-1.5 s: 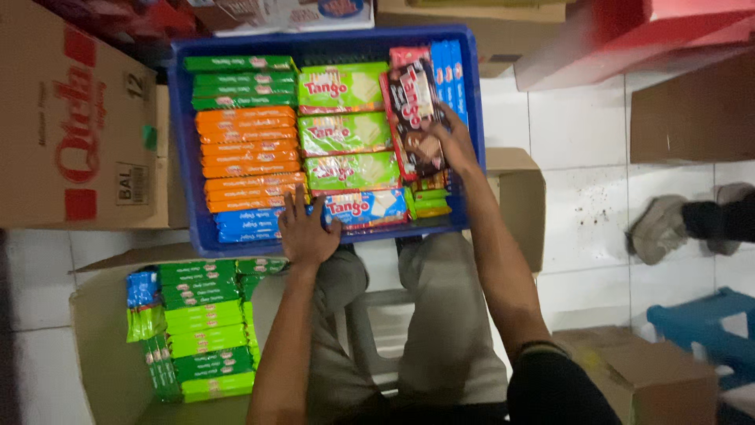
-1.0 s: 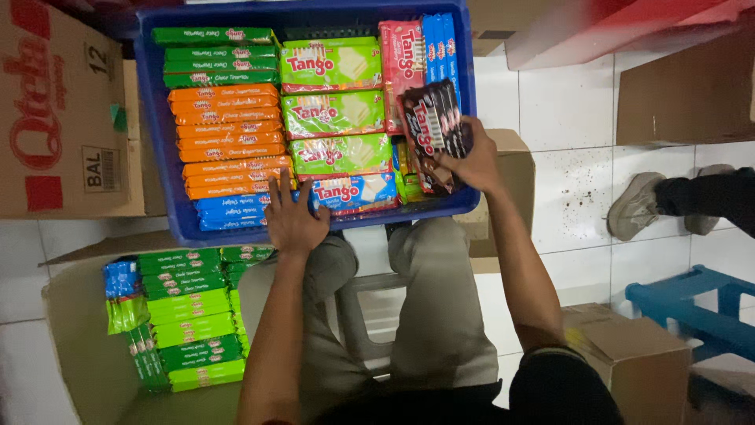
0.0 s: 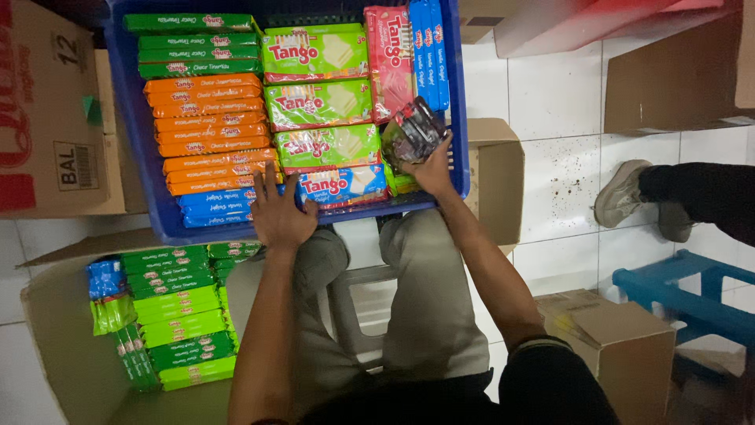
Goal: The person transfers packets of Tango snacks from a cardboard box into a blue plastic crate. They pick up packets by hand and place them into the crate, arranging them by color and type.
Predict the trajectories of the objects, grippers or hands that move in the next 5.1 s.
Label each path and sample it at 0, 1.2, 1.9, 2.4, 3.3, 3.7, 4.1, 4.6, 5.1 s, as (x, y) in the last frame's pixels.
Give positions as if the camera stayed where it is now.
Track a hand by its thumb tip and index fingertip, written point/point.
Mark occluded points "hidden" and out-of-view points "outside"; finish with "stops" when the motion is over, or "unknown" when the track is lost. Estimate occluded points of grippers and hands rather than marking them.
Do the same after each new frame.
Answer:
stack of dark brown Tango packets: (413, 135) (412, 133) (432, 131) (432, 134) (438, 129) stops
stack of dark green Tango packets: hidden hidden hidden hidden (261, 371) (261, 371) (261, 371) (235, 384) (219, 399)
left hand: (310, 208)/(297, 182) (311, 208)/(298, 181) (309, 206)/(297, 182) (309, 205)/(296, 182) (296, 209)/(286, 186) (201, 340)/(190, 335) (235, 353)/(234, 372) (256, 348)/(251, 379) (238, 376)/(237, 380)
right hand: (398, 161)/(430, 125) (421, 160)/(417, 116) (425, 145)/(456, 110) (423, 160)/(467, 107) (310, 216)/(306, 205) (322, 200)/(327, 203) (319, 201)/(325, 203) (317, 200)/(326, 198) (319, 195)/(328, 193)

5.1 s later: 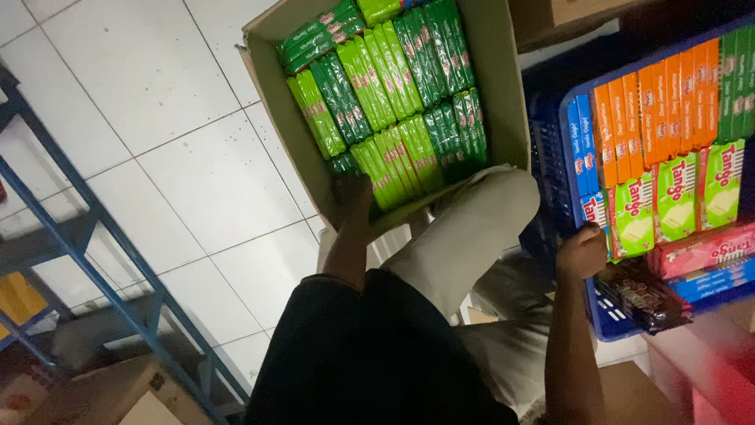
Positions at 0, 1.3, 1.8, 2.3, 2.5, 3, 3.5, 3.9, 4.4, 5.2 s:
stack of dark green Tango packets: (346, 172) (348, 174) (351, 178) (353, 170) (365, 150) (668, 115) (718, 269) (752, 266) (754, 221) outside
left hand: (356, 174)/(348, 173) (366, 179)/(327, 172) (373, 184)/(331, 174) (372, 179)/(323, 159) (377, 151)/(338, 132) (631, 150)/(639, 72) (701, 282)/(738, 253) (603, 194)/(634, 160) (603, 190)/(636, 158) (609, 191)/(643, 161)
right hand: (602, 229)/(589, 228) (602, 228)/(591, 238) (601, 229)/(591, 239) (601, 228)/(593, 237) (600, 232)/(588, 231) (616, 229)/(645, 213) (676, 260)/(667, 237) (750, 270)/outside outside outside

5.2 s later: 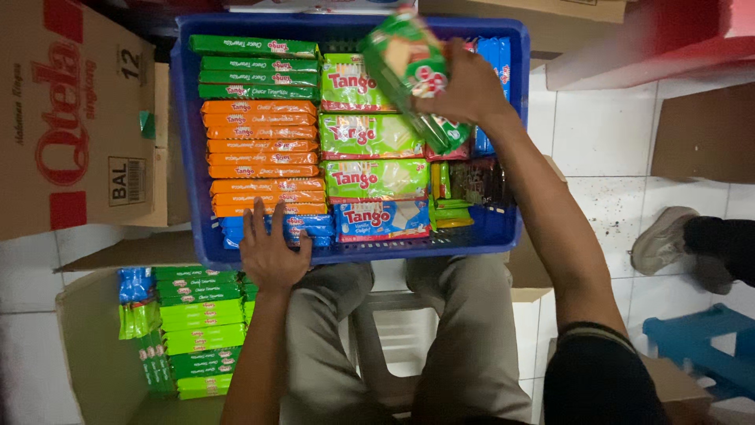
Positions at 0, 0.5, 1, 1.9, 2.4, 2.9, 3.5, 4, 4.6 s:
stack of dark green Tango packets: (416, 80) (460, 91) stops
stack of lime green Tango packets: (270, 366) (270, 366) (270, 366) (270, 366) (270, 366) (267, 379) (260, 390) (260, 385) (256, 396)
left hand: (304, 238)/(281, 206) (303, 238)/(281, 207) (304, 239)/(284, 207) (298, 247)/(276, 224) (255, 380)/(250, 387) (278, 363)/(271, 377) (279, 375)/(243, 377) (271, 363)/(245, 376) (265, 379)/(233, 396)
right hand: (413, 109)/(444, 71) (424, 105)/(492, 54) (424, 109)/(448, 53) (373, 269)/(368, 255) (353, 267)/(363, 252) (352, 265)/(366, 245) (356, 260)/(369, 241) stops

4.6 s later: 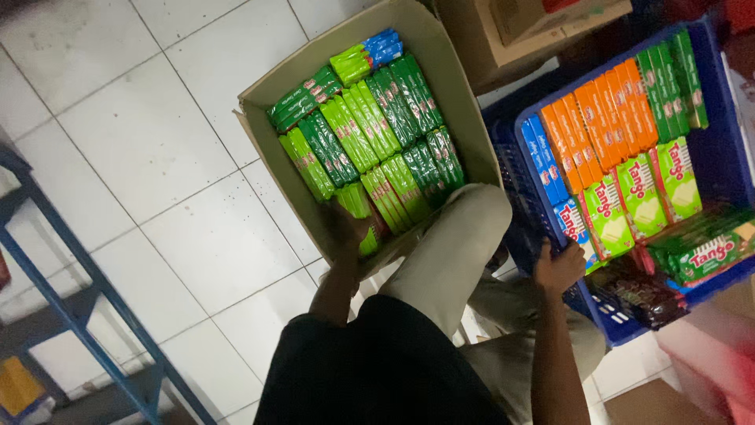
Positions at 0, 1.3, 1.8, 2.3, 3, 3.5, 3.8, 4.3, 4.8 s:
stack of lime green Tango packets: (357, 216) (580, 210) (662, 294) (750, 293) (724, 278) (725, 281) (735, 283) (738, 284) (742, 290)
left hand: (376, 216)/(338, 195) (609, 269)/(596, 217) (577, 235)/(584, 214) (585, 228)/(603, 203) (590, 227)/(609, 208) (588, 228)/(608, 207) (589, 229)/(608, 208) (593, 228)/(608, 207) (577, 232)/(598, 208)
right hand: (545, 240)/(571, 240) (635, 277)/(620, 242) outside/(729, 310) outside outside outside outside outside (695, 271)/(736, 269)

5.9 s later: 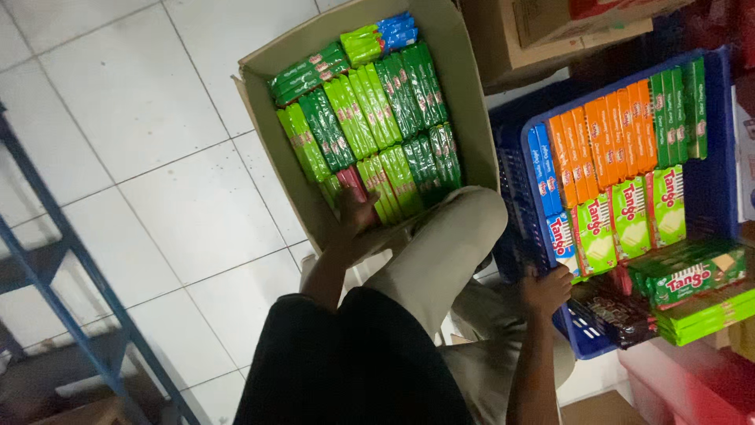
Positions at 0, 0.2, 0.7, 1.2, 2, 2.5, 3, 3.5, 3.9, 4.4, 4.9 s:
stack of lime green Tango packets: (377, 189) (377, 189) (375, 188) (376, 188) (401, 152) (591, 208) (636, 260) (633, 224) (699, 216) (705, 214) (693, 210)
left hand: (385, 193)/(359, 188) (399, 184)/(357, 172) (395, 179)/(356, 154) (397, 173)/(352, 151) (413, 160)/(373, 121) (633, 250)/(635, 165) (547, 188)/(556, 149) (535, 162)/(566, 113) (538, 161)/(564, 114) stops
right hand: (529, 270)/(560, 271) (529, 279)/(561, 273) (523, 273)/(561, 274) (519, 273)/(554, 273) (544, 262)/(566, 257) (600, 218)/(598, 201) (650, 272)/(671, 254) (635, 242)/(668, 222) (715, 223)/(740, 200) (692, 203)/(752, 178) (677, 212)/(746, 180)

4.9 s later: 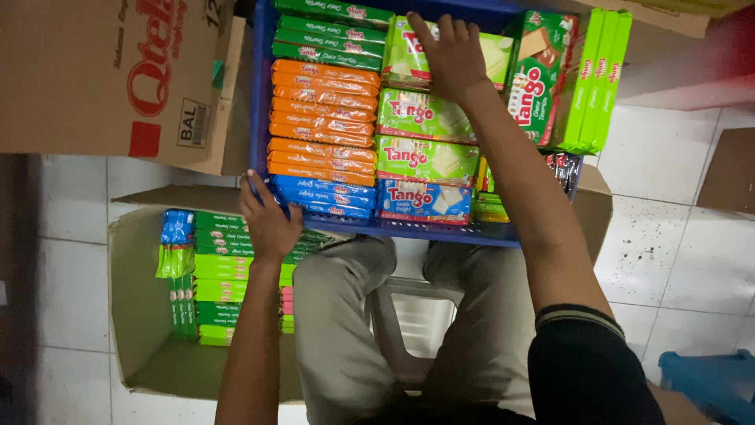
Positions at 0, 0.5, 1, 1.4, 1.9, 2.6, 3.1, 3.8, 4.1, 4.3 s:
left hand: (292, 209)/(251, 177) (292, 208)/(251, 176) (292, 209)/(251, 176) (294, 210)/(253, 177) (291, 212)/(251, 178) (293, 213)/(252, 179) (291, 216)/(250, 179) (277, 310)/(260, 314) (277, 364)/(285, 364) (294, 331)/(296, 327)
right hand: (434, 79)/(412, 17) (393, 95)/(378, 15) (381, 69)/(384, 65) (366, 75)/(370, 63) (373, 69)/(379, 39) (419, 95)/(441, 51) (418, 132)/(423, 80) (394, 235)/(393, 221) (389, 238)/(391, 221) (382, 244)/(393, 219)

